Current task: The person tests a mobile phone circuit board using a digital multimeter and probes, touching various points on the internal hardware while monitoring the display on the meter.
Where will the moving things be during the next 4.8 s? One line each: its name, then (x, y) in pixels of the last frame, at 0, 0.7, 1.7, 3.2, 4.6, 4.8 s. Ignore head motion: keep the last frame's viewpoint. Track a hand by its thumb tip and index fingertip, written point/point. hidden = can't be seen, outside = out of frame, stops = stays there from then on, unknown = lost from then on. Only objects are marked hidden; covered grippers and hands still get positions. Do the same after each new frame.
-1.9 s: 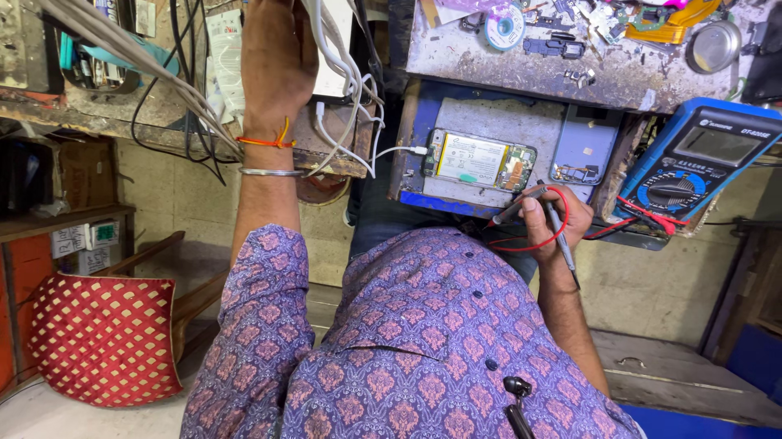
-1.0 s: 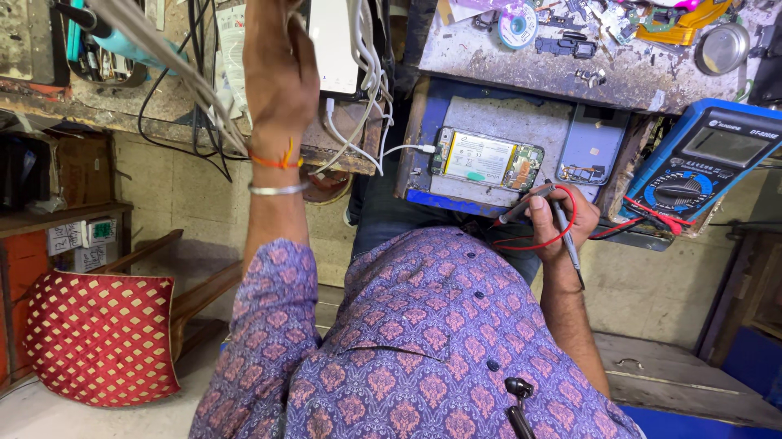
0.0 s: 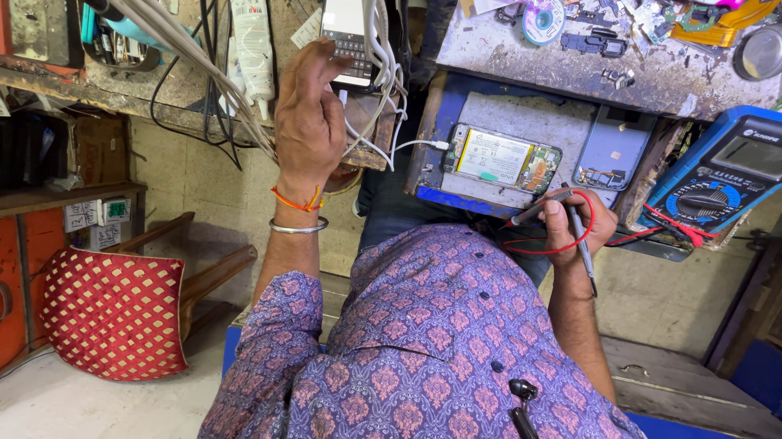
left hand: (326, 87)/(326, 40) (332, 89)/(331, 42) (317, 33)/outside (328, 84)/(330, 38) (298, 53)/outside (304, 51)/outside

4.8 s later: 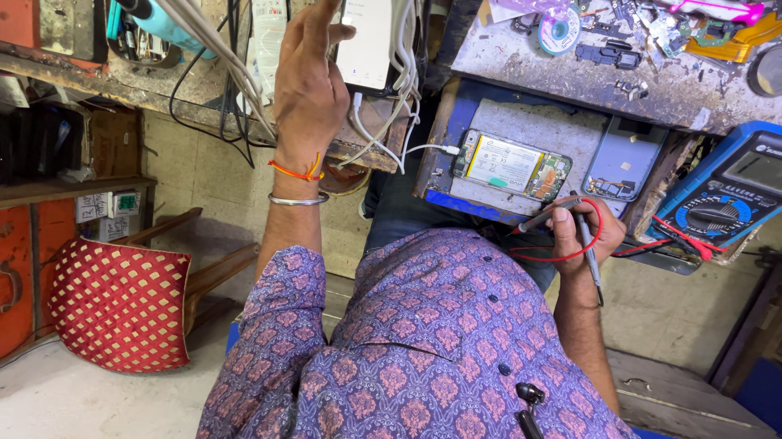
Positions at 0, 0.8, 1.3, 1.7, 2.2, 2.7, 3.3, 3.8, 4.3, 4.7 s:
left hand: (324, 53)/outside (321, 63)/(324, 0) (330, 52)/outside (341, 48)/outside (348, 46)/outside (323, 76)/(326, 15) (326, 88)/(322, 29) (328, 91)/(334, 38) (324, 91)/(321, 34) (318, 96)/(308, 65)

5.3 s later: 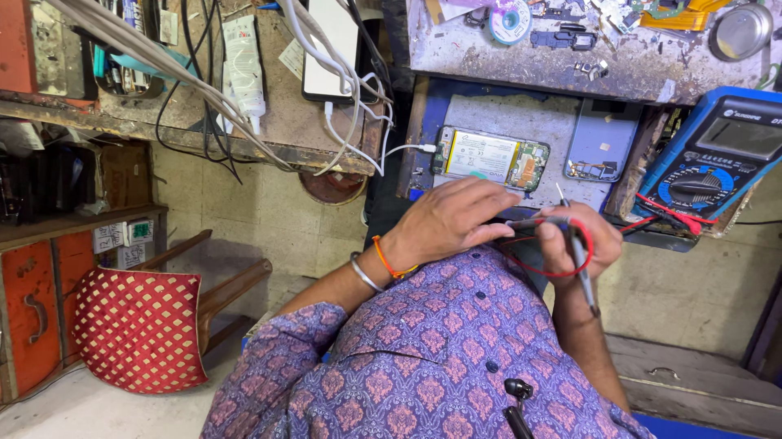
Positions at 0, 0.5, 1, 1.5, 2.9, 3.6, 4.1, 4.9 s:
grey multimeter probe with red lead: (530, 224) (450, 212) (463, 170) (489, 183) stops
grey multimeter probe with black lead: (582, 268) (624, 286) (692, 292) (583, 222) (565, 224) stops
left hand: (508, 233)/(512, 200) (472, 190)/(483, 175) (490, 164)/(491, 144) (514, 175)/(521, 159) (517, 181)/(519, 168) (515, 184)/(517, 171) unknown
right hand: (547, 221)/(552, 210) (608, 234)/(622, 227) (680, 243)/(664, 221) (551, 186)/(562, 177) (531, 189)/(541, 185) stops

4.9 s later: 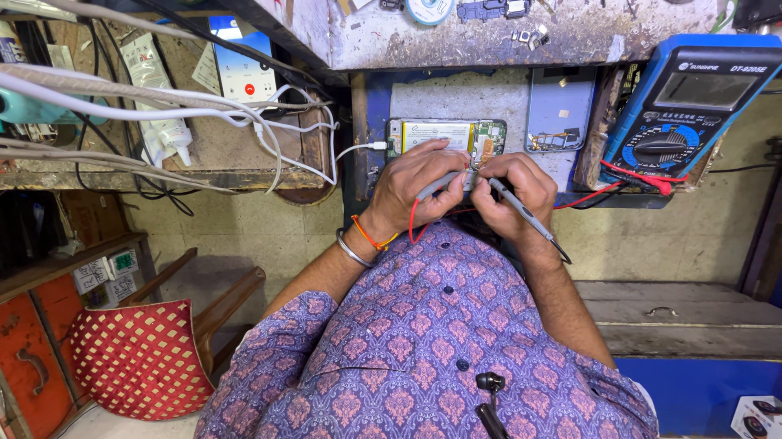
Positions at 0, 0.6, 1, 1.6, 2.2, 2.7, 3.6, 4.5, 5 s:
grey multimeter probe with red lead: (437, 185) (439, 184) (438, 185) (439, 185) (441, 184) (444, 192) (487, 163) (481, 156) (485, 150)
grey multimeter probe with black lead: (520, 210) (522, 210) (521, 209) (523, 210) (524, 209) (527, 201) (565, 187) (556, 180) (574, 191)
left hand: (464, 178)/(463, 163) (465, 179)/(463, 164) (465, 179)/(463, 164) (465, 177)/(464, 164) (470, 176)/(469, 164) (475, 174)/(479, 165) (516, 156)/(521, 143) (512, 150)/(515, 138) (518, 143)/(522, 131)
right hand: (482, 177)/(491, 173) (482, 178)/(492, 174) (482, 177)/(492, 173) (483, 178)/(493, 172) (486, 178)/(495, 173) (497, 174)/(508, 163) (545, 163)/(562, 151) (537, 156)/(550, 147) (557, 161)/(572, 153)

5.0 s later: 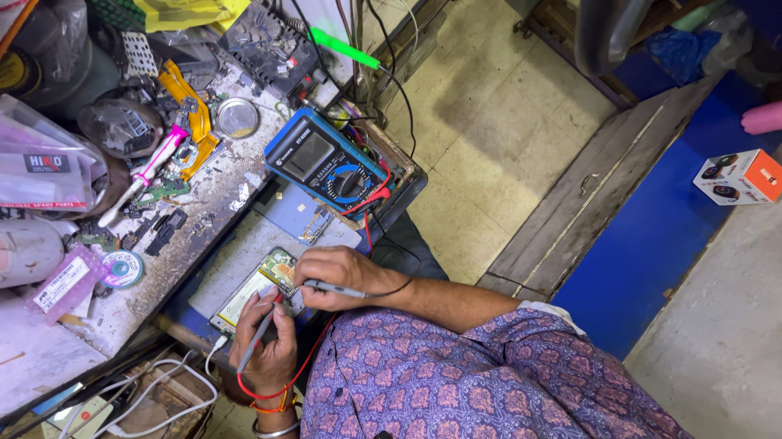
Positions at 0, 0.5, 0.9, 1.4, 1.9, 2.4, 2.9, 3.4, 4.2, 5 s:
grey multimeter probe with red lead: (257, 337) (247, 302) (260, 266) (253, 310) (247, 326) (252, 331) (255, 330) (257, 330) stops
grey multimeter probe with black lead: (335, 289) (351, 271) (362, 284) (347, 298) (339, 302) stops
left hand: (277, 304)/(267, 301) (276, 269)/(269, 260) (284, 252)/(275, 248) (271, 288)/(256, 288) (258, 304)/(241, 306) (262, 307)/(246, 309) (267, 307)/(254, 308) unknown
right hand: (305, 289)/(304, 280) (323, 268)/(319, 258) (327, 270)/(327, 266) (311, 291)/(310, 286) (304, 299)/(301, 296) stops

